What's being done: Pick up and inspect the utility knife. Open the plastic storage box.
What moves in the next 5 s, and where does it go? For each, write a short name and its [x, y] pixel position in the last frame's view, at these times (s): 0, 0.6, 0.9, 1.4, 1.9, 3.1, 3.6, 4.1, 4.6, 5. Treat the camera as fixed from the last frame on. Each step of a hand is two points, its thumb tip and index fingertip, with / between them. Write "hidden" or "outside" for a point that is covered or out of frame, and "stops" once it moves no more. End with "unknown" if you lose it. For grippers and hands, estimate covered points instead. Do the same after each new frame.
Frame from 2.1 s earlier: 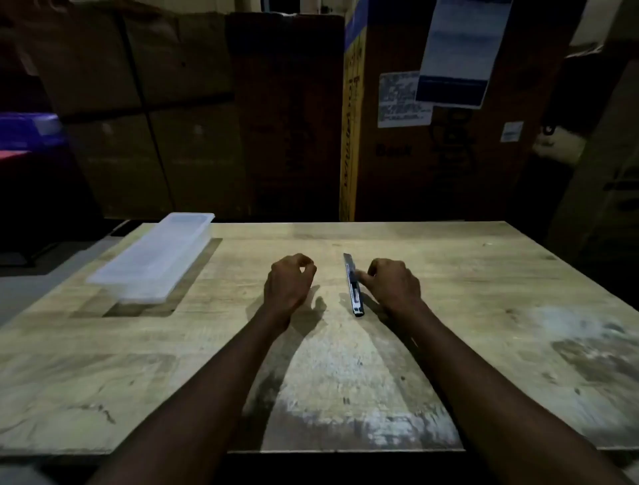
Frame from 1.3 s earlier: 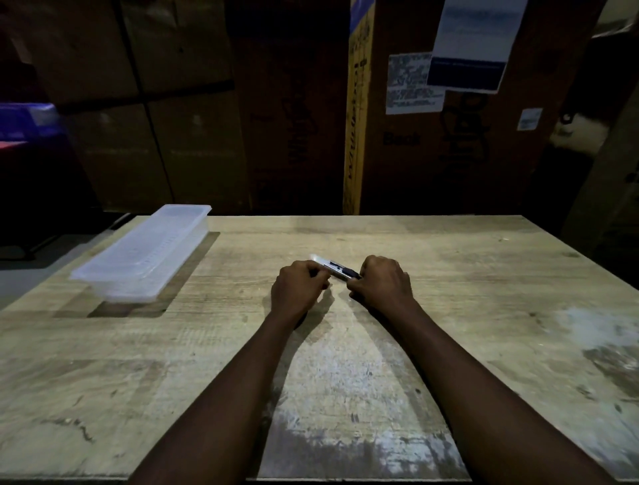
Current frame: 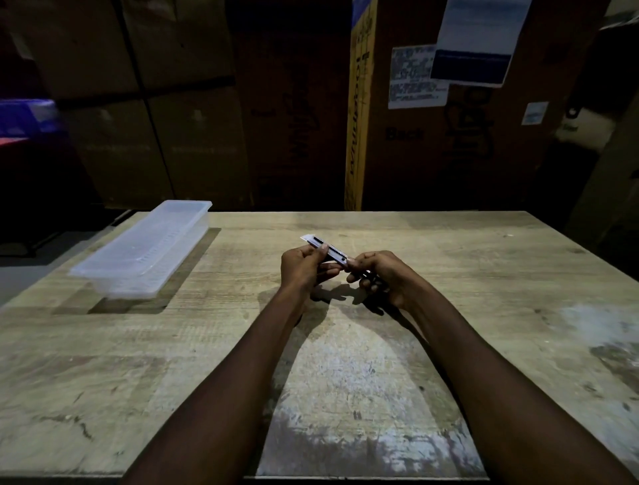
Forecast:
black and silver utility knife: [344, 261] [342, 261] [342, 260] [342, 259] [354, 267] [348, 276] stops
translucent plastic box lid: [147, 237] [147, 237] [147, 237] [147, 237] [147, 237] [147, 237] [147, 237] [138, 234] [145, 233] [138, 194]
clear plastic storage box: [152, 263] [152, 263] [152, 263] [152, 263] [152, 263] [152, 263] [152, 263] [152, 263] [152, 263] [125, 259]
left hand: [325, 246]/[333, 253] [319, 245]/[325, 249] [318, 245]/[325, 250] [315, 246]/[322, 248] [309, 264]/[311, 263] [293, 264]/[282, 236] [158, 251]/[83, 210] [125, 286]/[56, 264] [122, 298]/[89, 280] [148, 277]/[89, 285]
right hand: [348, 265]/[345, 271] [353, 272]/[340, 268] [355, 272]/[340, 266] [352, 265]/[349, 259] [360, 273]/[360, 268] [340, 248]/[347, 226] [140, 231]/[158, 211] [56, 267]/[93, 257] [56, 268]/[97, 260] [107, 209]/[123, 200]

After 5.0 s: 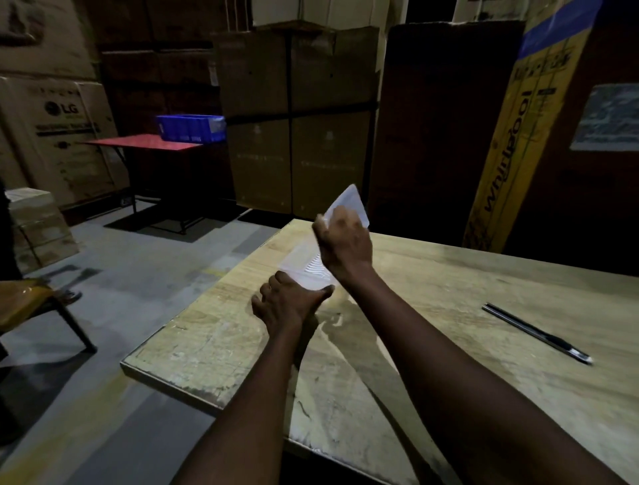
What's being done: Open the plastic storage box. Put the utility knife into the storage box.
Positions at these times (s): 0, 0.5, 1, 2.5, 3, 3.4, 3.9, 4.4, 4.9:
black and silver utility knife: [537, 334] [537, 334] [537, 334] [501, 317] [418, 257] [354, 241] [350, 289] [350, 284] [350, 280]
translucent plastic box lid: [344, 214] [387, 274] [406, 283] stops
clear plastic storage box: [310, 264] [329, 261] [341, 272] [348, 274] [352, 274] [348, 279] [345, 279] [345, 279] [352, 279]
left hand: [333, 285]/[282, 279] [341, 291]/[283, 284] [353, 323]/[292, 293] [317, 262]/[314, 270] [323, 262]/[320, 272] [323, 265]/[322, 278] [328, 263]/[331, 270] [327, 260]/[331, 270] [322, 265]/[320, 280]
right hand: [322, 224]/[330, 217] [409, 286]/[417, 288] [429, 298]/[446, 302] [494, 330]/[510, 323] [415, 262]/[424, 256] [351, 253]/[360, 246] [338, 273]/[345, 264] [346, 272]/[345, 265] [368, 246]/[372, 248]

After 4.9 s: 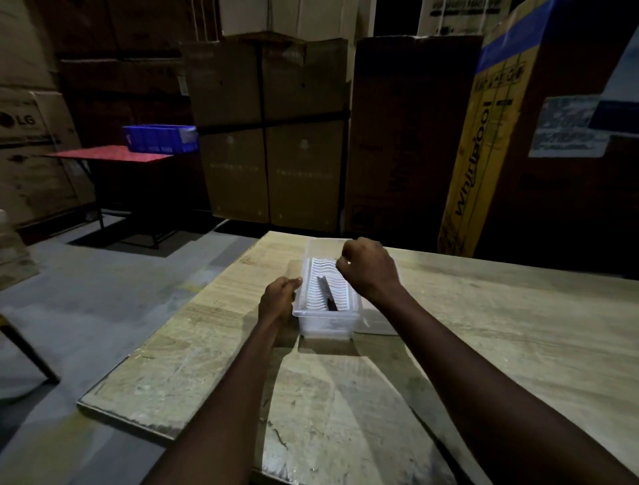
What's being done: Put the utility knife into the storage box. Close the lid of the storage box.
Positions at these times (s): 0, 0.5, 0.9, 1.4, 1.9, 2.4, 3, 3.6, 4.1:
translucent plastic box lid: [371, 315] [371, 315] [371, 315] [409, 248] [345, 238] [329, 270] [327, 273] [329, 272] [309, 261]
clear plastic storage box: [329, 292] [332, 295] [332, 295] [332, 295] [332, 295] [332, 295] [328, 301] [326, 299] [305, 286]
left hand: [297, 280]/[296, 295] [365, 254]/[357, 257] [415, 306]/[400, 303] [424, 260]/[419, 276] [318, 237]/[322, 249] [300, 272]/[294, 287] [297, 280]/[289, 290] [290, 278]/[280, 289] [273, 262]/[264, 274]
right hand: [343, 259]/[347, 260] [422, 284]/[421, 278] [450, 312]/[444, 299] [444, 289]/[435, 284] [374, 249]/[370, 241] [355, 272]/[351, 264] [353, 283]/[351, 275] [346, 282]/[347, 276] [318, 266]/[325, 265]

